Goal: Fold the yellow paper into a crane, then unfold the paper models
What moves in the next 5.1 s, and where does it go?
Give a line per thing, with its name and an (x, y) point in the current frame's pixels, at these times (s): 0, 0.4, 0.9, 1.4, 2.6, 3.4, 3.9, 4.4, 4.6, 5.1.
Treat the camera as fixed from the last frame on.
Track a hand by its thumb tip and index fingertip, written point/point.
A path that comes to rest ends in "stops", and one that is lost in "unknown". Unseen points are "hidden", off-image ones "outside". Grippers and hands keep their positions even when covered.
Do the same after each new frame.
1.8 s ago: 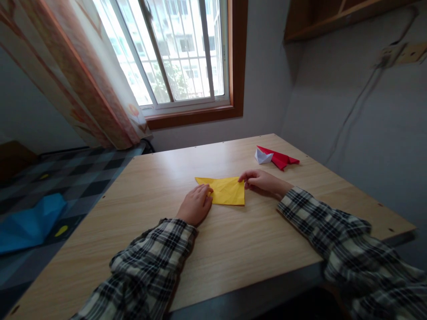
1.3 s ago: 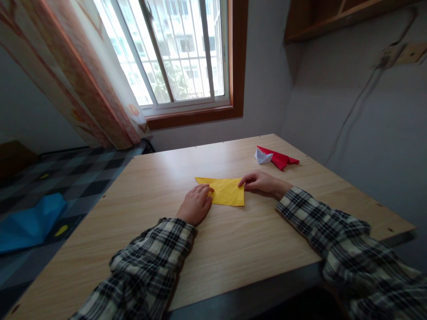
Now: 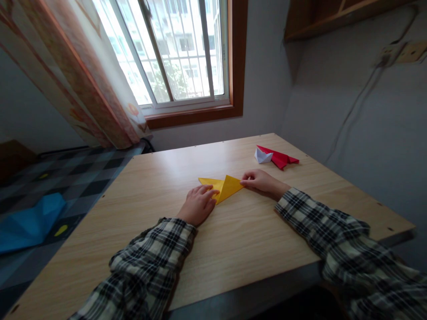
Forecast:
right hand: (240, 184)/(243, 186) (240, 183)/(243, 186) (238, 184)/(242, 184) (238, 184)/(242, 183) (239, 177)/(237, 181) (227, 201)/(220, 203) (227, 201)/(221, 203) (227, 198)/(222, 200) (229, 196)/(224, 198) (232, 191)/(229, 193)

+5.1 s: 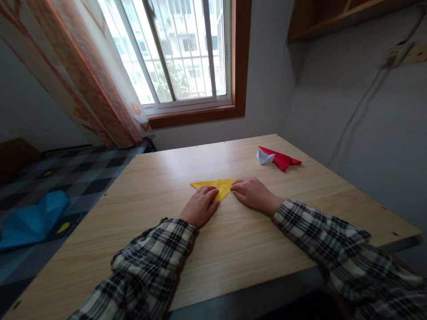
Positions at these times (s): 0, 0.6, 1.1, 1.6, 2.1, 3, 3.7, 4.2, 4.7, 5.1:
yellow origami paper: (220, 187) (219, 187) (219, 187) (219, 187) (219, 187) (225, 191) (224, 188) (221, 183) (216, 177) (217, 177)
left hand: (219, 201)/(221, 193) (218, 200)/(220, 193) (218, 201)/(219, 193) (218, 201)/(220, 193) (218, 201)/(220, 193) (221, 205)/(228, 197) (216, 200)/(218, 188) (213, 196)/(210, 180) (214, 190)/(215, 187) (211, 186)/(214, 182)
right hand: (233, 192)/(230, 194) (237, 186)/(235, 188) (241, 181)/(240, 184) (245, 178)/(243, 177) (238, 186)/(232, 186) (238, 184)/(237, 187) (238, 184)/(239, 186) (236, 182)/(238, 181) (235, 181)/(238, 178) (234, 180)/(235, 179)

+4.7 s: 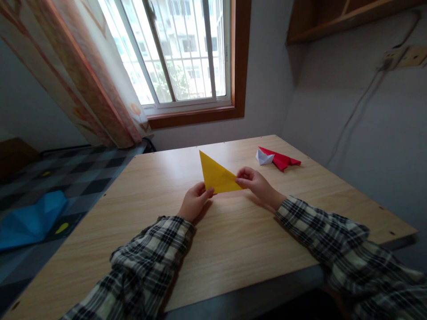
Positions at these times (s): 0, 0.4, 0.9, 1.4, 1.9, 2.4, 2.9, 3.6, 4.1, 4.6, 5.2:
yellow origami paper: (216, 177) (218, 177) (224, 185) (225, 185) (226, 186) (229, 193) (228, 193) (234, 181) stops
right hand: (235, 181)/(238, 178) (234, 180)/(235, 179) (233, 181)/(226, 178) (232, 182)/(225, 182) (231, 185)/(225, 182) (229, 194)/(225, 188) (229, 198)/(228, 198) (233, 190)/(228, 185) (231, 195)/(225, 190) (230, 194)/(224, 194) (228, 193)/(219, 190)

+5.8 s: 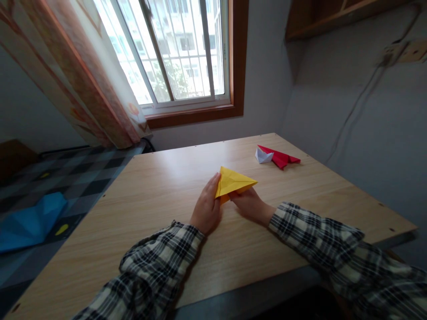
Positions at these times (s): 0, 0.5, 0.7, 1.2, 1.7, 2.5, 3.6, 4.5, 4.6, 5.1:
yellow origami paper: (231, 181) (227, 181) (224, 183) (219, 191) (222, 188) (225, 197) (220, 196) (215, 186) (212, 185) (213, 192)
left hand: (216, 196)/(220, 174) (220, 193)/(220, 174) (221, 190)/(225, 181) (219, 187)/(220, 180) (218, 191)/(218, 181) (216, 183)/(222, 187) (212, 183)/(213, 187) (204, 178)/(204, 180) stops
right hand: (226, 188)/(218, 180) (228, 185)/(223, 166) (228, 187)/(221, 168) (229, 189)/(217, 180) (233, 183)/(224, 177) (233, 188)/(223, 185) (234, 190)/(221, 184) (226, 194)/(218, 196) (225, 195)/(217, 197) (224, 198)/(221, 207)

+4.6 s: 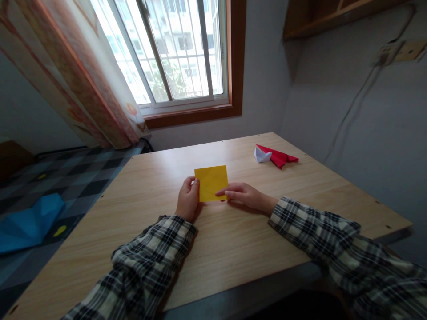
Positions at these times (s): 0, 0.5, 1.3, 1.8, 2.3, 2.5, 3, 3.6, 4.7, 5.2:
yellow origami paper: (211, 184) (211, 192) (218, 201) (215, 196) (217, 185) (217, 183) (211, 178) (210, 177) (217, 179) (217, 179)
left hand: (201, 178)/(201, 179) (200, 177)/(199, 180) (209, 181)/(207, 187) (202, 178)/(202, 185) (206, 179)/(207, 182) (208, 181)/(207, 185) (202, 178)/(201, 180) (205, 180)/(202, 179) (204, 180)/(206, 181) (204, 180)/(206, 181)
right hand: (224, 194)/(216, 196) (222, 197)/(219, 206) (224, 192)/(216, 193) (224, 191)/(217, 196) (228, 183)/(220, 187) (228, 182)/(219, 185) (226, 184)/(221, 193) (227, 183)/(221, 194) (227, 183)/(220, 187) (228, 182)/(220, 185)

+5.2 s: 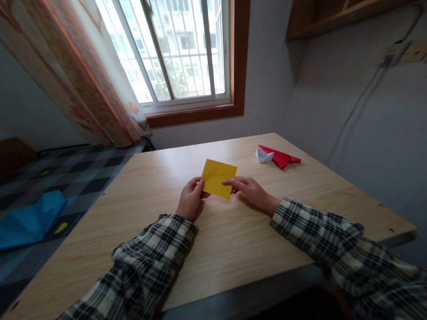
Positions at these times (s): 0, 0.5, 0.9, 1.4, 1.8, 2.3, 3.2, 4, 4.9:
yellow origami paper: (219, 179) (220, 176) (220, 175) (221, 176) (221, 178) (222, 182) (221, 184) (224, 188) (228, 195)
left hand: (206, 179)/(207, 180) (205, 179)/(207, 182) (205, 178)/(207, 182) (205, 179)/(206, 182) (205, 179)/(207, 183) (207, 180)/(209, 181) (206, 180)/(208, 181) (208, 184)/(210, 180) (229, 212)/(227, 194)
right hand: (230, 182)/(221, 185) (232, 178)/(224, 181) (232, 178)/(224, 181) (235, 175)/(226, 176) (238, 173)/(233, 166) (235, 175)/(233, 169) (236, 176)/(230, 173) (238, 183)/(232, 180) (244, 190)/(235, 190)

